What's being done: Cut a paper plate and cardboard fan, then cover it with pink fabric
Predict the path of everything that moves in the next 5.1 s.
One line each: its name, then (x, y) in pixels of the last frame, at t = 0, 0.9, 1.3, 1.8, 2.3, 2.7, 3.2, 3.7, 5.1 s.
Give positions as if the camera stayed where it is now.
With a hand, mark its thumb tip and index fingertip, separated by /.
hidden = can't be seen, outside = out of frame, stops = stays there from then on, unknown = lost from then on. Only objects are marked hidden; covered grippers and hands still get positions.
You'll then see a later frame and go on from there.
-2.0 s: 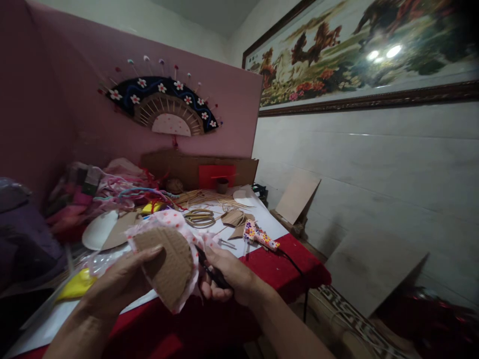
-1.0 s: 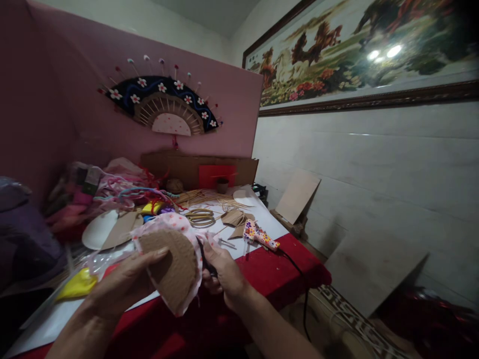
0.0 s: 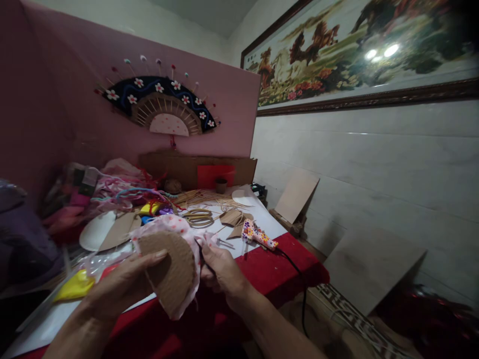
cardboard semicircle with pink dotted fabric: (170, 267) (171, 271) (171, 273) (171, 275) (172, 276) (172, 278) (173, 280) stops

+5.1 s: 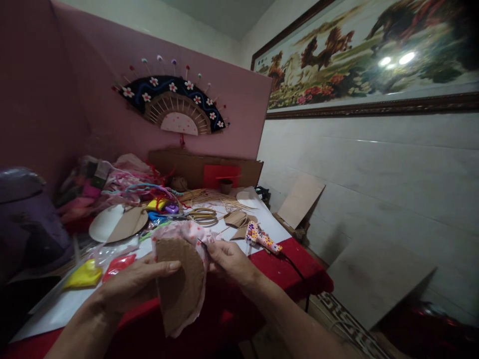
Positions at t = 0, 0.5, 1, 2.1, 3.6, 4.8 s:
cardboard semicircle with pink dotted fabric: (180, 278) (181, 279) (184, 280) (185, 281) (186, 283) (187, 268)
small black thread snips: (207, 249) (208, 250) (208, 249) (210, 246) (211, 246) (215, 243)
left hand: (180, 265)/(188, 258) (182, 267)/(190, 258) (183, 270)/(191, 261) (186, 271)/(194, 262) (187, 273)/(196, 266) (187, 252)/(197, 244)
right hand: (209, 241)/(211, 261) (209, 242)/(211, 261) (207, 243)/(214, 259) (208, 246)/(213, 259) (207, 250)/(212, 257) (196, 253)/(204, 257)

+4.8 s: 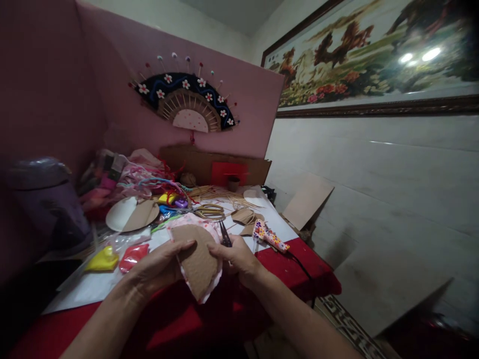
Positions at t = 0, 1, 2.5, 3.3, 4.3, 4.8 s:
cardboard semicircle with pink dotted fabric: (198, 258) (199, 254) (191, 266) (189, 263) stops
small black thread snips: (225, 236) (227, 230) (219, 250) hidden (218, 244) (222, 247)
left hand: (198, 243)/(207, 236) (200, 254)/(208, 240) (199, 241)/(200, 241) stops
right hand: (208, 244)/(213, 249) (209, 241)/(214, 240) (204, 250)/(208, 252) (219, 231)/(229, 249) (217, 231)/(221, 254) (219, 229)/(216, 248)

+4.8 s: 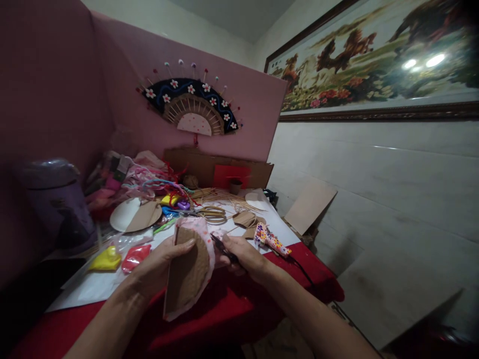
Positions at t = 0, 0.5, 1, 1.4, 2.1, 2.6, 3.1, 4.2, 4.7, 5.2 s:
small black thread snips: (224, 249) (224, 247) (224, 249) (223, 252) (221, 251) (215, 243) stops
left hand: (200, 245)/(204, 242) (199, 246)/(205, 243) (199, 246)/(204, 244) (198, 244)/(202, 244) (201, 250)/(209, 245) (200, 248)/(206, 243) (201, 249)/(208, 241) (202, 252)/(207, 247) stops

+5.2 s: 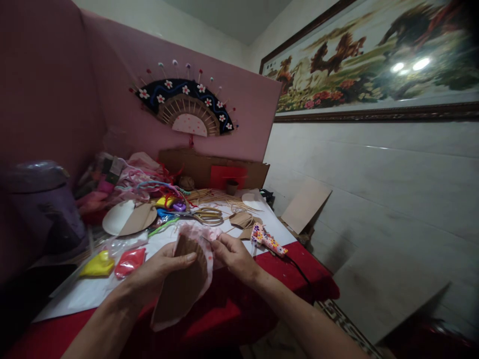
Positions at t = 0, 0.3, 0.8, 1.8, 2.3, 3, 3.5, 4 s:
left hand: (199, 256)/(205, 252) (200, 258)/(205, 256) (199, 259)/(205, 256) (199, 261)/(206, 263) (199, 261)/(208, 258) stops

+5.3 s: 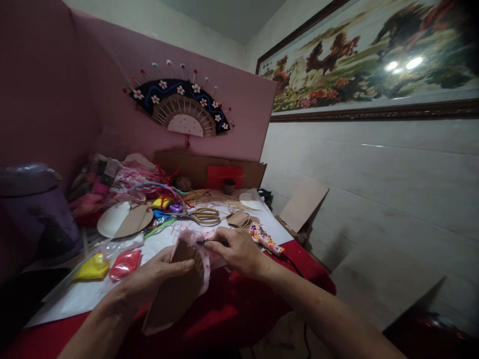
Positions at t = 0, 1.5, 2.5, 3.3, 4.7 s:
right hand: (205, 243)/(212, 249) (202, 241)/(210, 249) (198, 241)/(206, 247) (196, 241)/(205, 244) (196, 240)/(200, 242)

